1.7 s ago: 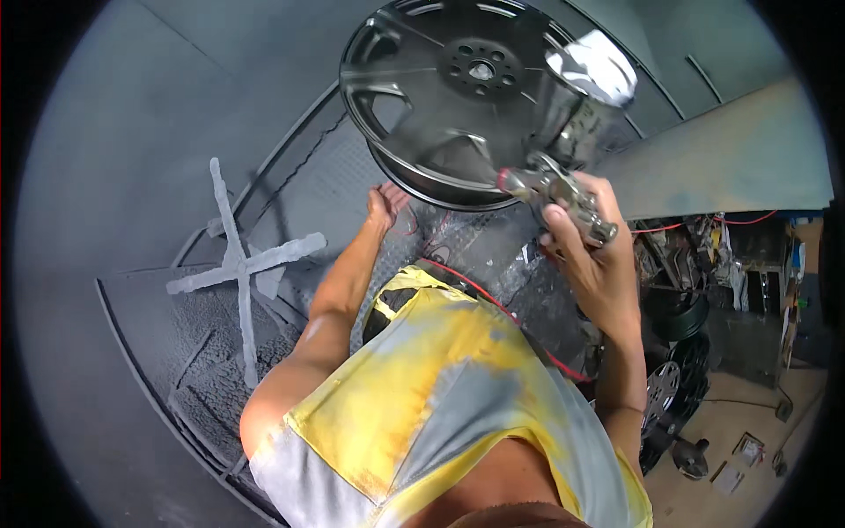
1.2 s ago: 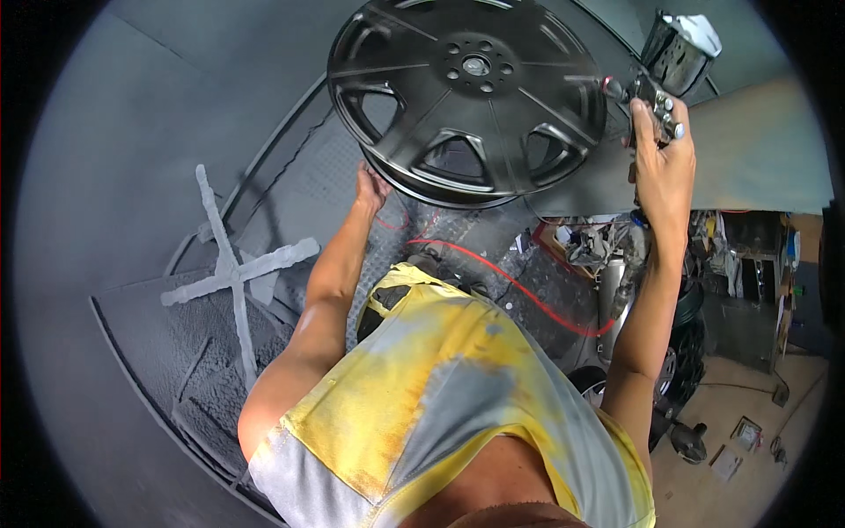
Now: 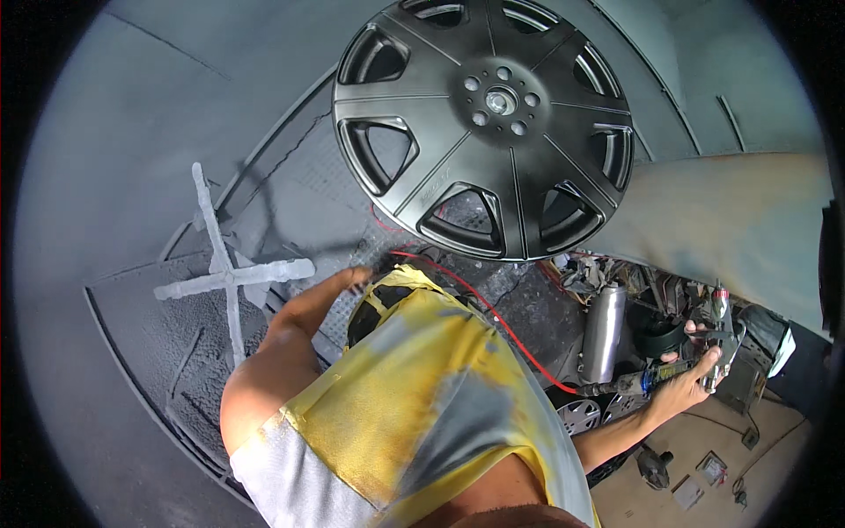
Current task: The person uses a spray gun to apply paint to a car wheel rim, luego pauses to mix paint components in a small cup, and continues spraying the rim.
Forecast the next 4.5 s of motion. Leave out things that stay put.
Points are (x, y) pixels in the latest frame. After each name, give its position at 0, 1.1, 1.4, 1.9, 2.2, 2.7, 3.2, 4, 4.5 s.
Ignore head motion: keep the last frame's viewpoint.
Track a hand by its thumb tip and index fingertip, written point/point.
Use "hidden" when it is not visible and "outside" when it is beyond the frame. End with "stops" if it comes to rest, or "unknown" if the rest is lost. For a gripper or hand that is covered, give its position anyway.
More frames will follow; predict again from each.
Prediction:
spray gun with red nozzle ring: (720, 346) (692, 375) (671, 366) (657, 322) (582, 257) (477, 378) (555, 470) (543, 501) (470, 441)
red air hose: (499, 317) (543, 337) (506, 280) (526, 278) (529, 240) (561, 291) (546, 379) (536, 415) (431, 356)
left hand: (378, 271)/(376, 280) (487, 270)/(475, 269) (587, 349)/(582, 344) (615, 381)/(605, 364) (588, 332)/(586, 329) (550, 323)/(547, 323) (565, 465)/(582, 449) (549, 504)/(561, 491) (474, 436)/(474, 422)
right hand: (718, 348)/(713, 330) (689, 370)/(684, 360) (670, 369)/(671, 363) (651, 339)/(661, 323) (609, 312)/(617, 279) (595, 381)/(559, 363) (596, 391)/(579, 395) (565, 421)/(551, 415) (482, 363)/(472, 357)

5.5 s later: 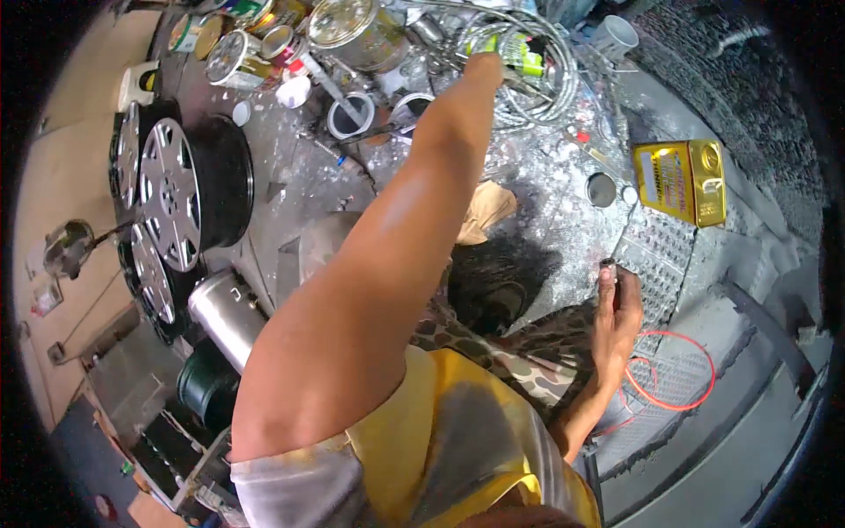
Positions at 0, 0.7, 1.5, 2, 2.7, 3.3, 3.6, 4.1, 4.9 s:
spray gun with red nozzle ring: (462, 59) (450, 74) stops
red air hose: (693, 389) (666, 360) (420, 266) (226, 404) (268, 378) (236, 375) (243, 385) (293, 356) (397, 288)
spray gun with blue fitting: (310, 121) (298, 123) (284, 125) (192, 183) (194, 202) (239, 185) (263, 174) (314, 159) (327, 167)
white paint strainer: (412, 108) (412, 108) (412, 108) (412, 108) (412, 108) (416, 122) (412, 126) (415, 101) (490, 118)
left hand: (499, 76)/(495, 73) (399, 4)/(410, 17) (293, 135)/(308, 142) (181, 183)/(202, 181) (195, 207)/(222, 199) (247, 179)/(260, 187) (289, 172)/(298, 188) (331, 168)/(344, 181) (340, 173)/(349, 190)
right hand: (609, 273)/(612, 272) (585, 215)/(592, 207) (379, 228)/(388, 214) (298, 256)/(309, 244) (308, 257)/(308, 273) (435, 141)/(434, 125) (433, 137)/(428, 128) (453, 122)/(455, 111) (517, 134)/(517, 127)

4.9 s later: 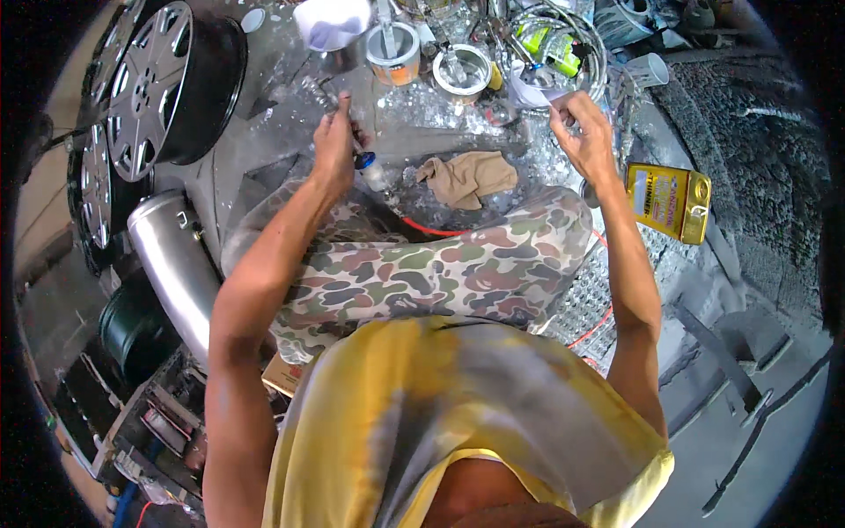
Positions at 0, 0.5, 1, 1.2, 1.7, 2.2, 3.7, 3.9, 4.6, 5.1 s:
red air hose: (436, 231) (463, 192) (476, 194) stops
spray gun with blue fitting: (335, 86) (317, 126) stops
white paint strainer: (536, 90) (512, 107) (508, 106) (508, 107) (503, 114) (506, 109) (505, 112) (503, 110) (505, 104) (514, 128)
left hand: (347, 96)/(348, 118) (341, 131)/(352, 136) (420, 138)/(390, 137) (499, 123)/(480, 139) (493, 124)/(484, 122) (482, 118)/(483, 115) (486, 115)/(487, 114) (487, 112)/(489, 118) (487, 133)/(502, 98) (506, 130)/(519, 109)
right hand: (555, 114)/(557, 108) (527, 138)/(529, 129) (521, 138)/(523, 122) (521, 133)/(527, 123) (515, 110)/(522, 104) (528, 96)/(542, 89) (462, 52)/(482, 49) (484, 62)/(501, 49) (521, 98)/(531, 97) (465, 97)/(465, 39)

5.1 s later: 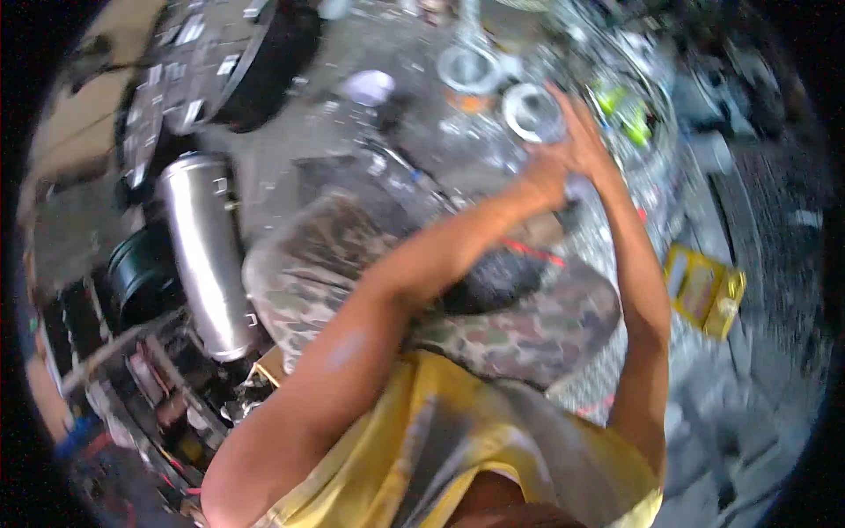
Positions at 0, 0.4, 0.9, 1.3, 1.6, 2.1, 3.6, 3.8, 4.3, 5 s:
white paint strainer: (576, 187) (578, 187) (576, 163) (577, 164) (568, 158) (569, 156) (573, 159) (575, 160) (572, 164) (572, 147)
yellowish paint tub with white rim: (533, 115) (533, 116) (590, 84) (633, 145) (612, 167) (609, 165) (607, 159) (623, 119) (523, 77) (528, 85)
left hand: (567, 188)/(584, 169) (559, 197)/(569, 169) (564, 201)/(568, 149) (563, 192)/(572, 147) (564, 192)/(567, 144) (567, 191)/(566, 143) (574, 195)/(569, 142) (572, 197)/(570, 143) (571, 192)/(565, 151) (558, 158)/(552, 142)
right hand: (536, 144)/(549, 84) (531, 141)/(540, 80) (579, 117)/(606, 45) (631, 179)/(648, 105) (607, 199)/(620, 131) (604, 192)/(602, 131) (604, 185)/(614, 125) (612, 135)/(650, 93) (514, 91)/(545, 44) (636, 176)/(649, 170)

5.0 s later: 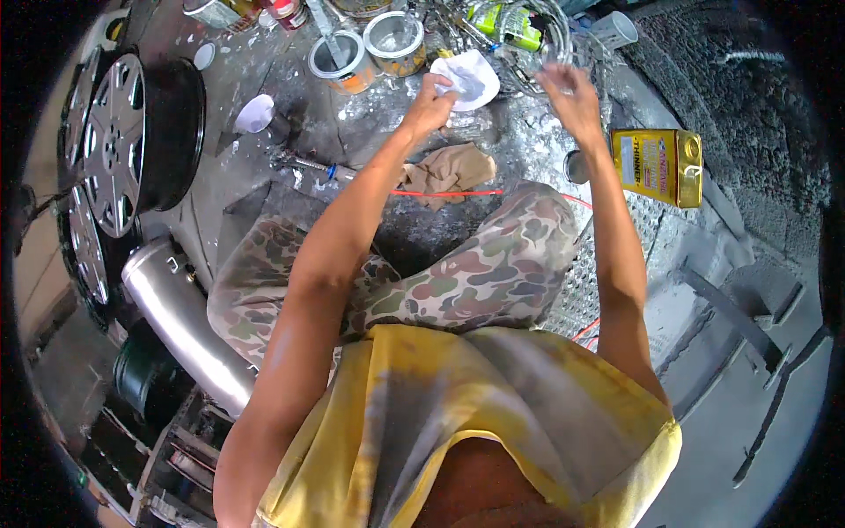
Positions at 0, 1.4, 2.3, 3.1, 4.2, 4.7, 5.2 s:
white paint strainer: (466, 81) (266, 98) (254, 100) stops
small mixing cup with red label: hidden (456, 98) (456, 98) (456, 98) (533, 108) (537, 115) (535, 118)
gold rectangular thinner can: (657, 166) (657, 166) (657, 166) (657, 161) (601, 169) (592, 177) (593, 189)
left hand: (455, 96)/(446, 84) (259, 110)/(268, 109) (253, 163)/(264, 166) (407, 135)/(402, 92) (523, 127)/(532, 92) (524, 129)/(538, 99) (520, 131)/(536, 99)
right hand: (536, 79)/(549, 68) (502, 141)/(505, 132) (595, 189)/(610, 193) (661, 176)/(690, 187) (614, 214)/(645, 160) (615, 213)/(634, 152) (616, 225)/(633, 165)

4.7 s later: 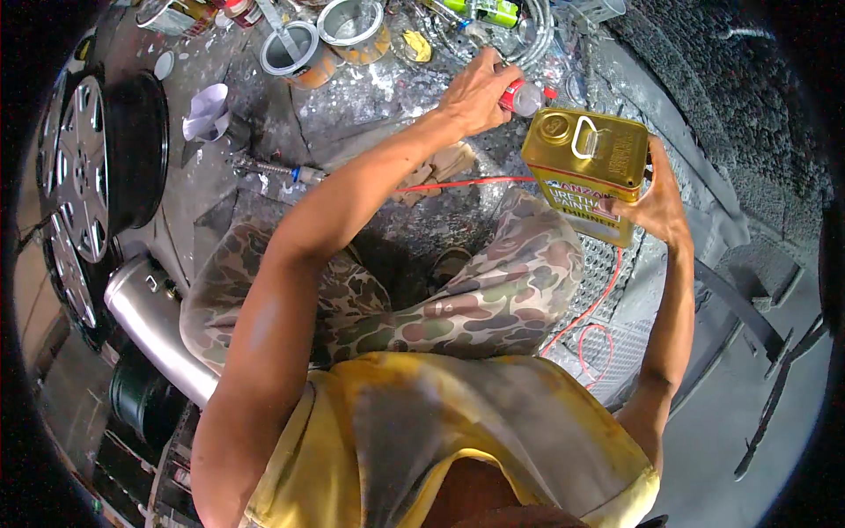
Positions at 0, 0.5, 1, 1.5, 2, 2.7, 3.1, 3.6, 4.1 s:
small mixing cup with red label: (520, 98) (518, 100) (516, 100) (546, 110) (434, 92) (388, 80) (421, 70) (421, 70) hidden
gold rectangular thinner can: (588, 169) (587, 182) (590, 189) (610, 178) (659, 141) (665, 155) (665, 155) hidden hidden
flat gray mixing stick: (279, 28) (279, 28) (279, 28) (279, 28) (279, 28) (279, 28) (304, 30) (348, 37) outside
left hand: (505, 112)/(520, 79) (502, 114)/(517, 79) (502, 115)/(518, 81) (536, 132)/(543, 91) (442, 112)/(429, 77) (406, 94)/(385, 68) (385, 176)/(372, 162) (376, 461)/(341, 413) outside
right hand: (609, 202)/(629, 136) (611, 215)/(628, 150) (610, 221)/(629, 158) (616, 223)/(649, 174) (669, 152)/(694, 165) (609, 174)/(610, 174) (582, 135)/(587, 122) (332, 215)/(326, 154) outside

